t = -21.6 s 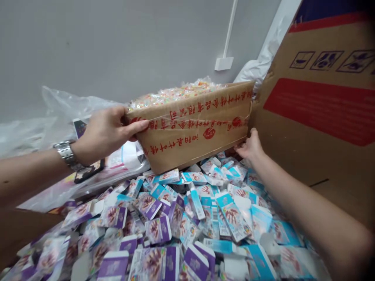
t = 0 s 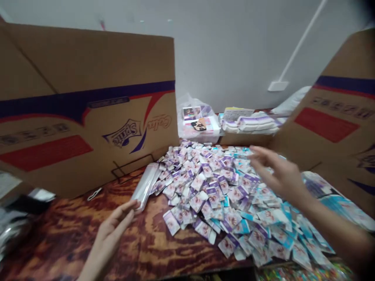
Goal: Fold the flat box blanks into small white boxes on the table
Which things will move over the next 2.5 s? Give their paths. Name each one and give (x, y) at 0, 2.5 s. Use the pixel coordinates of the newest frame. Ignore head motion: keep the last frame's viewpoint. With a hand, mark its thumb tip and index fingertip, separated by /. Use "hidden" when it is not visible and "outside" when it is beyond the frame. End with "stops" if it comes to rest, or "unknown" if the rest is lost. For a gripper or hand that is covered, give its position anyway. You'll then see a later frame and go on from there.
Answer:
right hand: (250, 165)/(247, 150) (270, 248)/(287, 228)

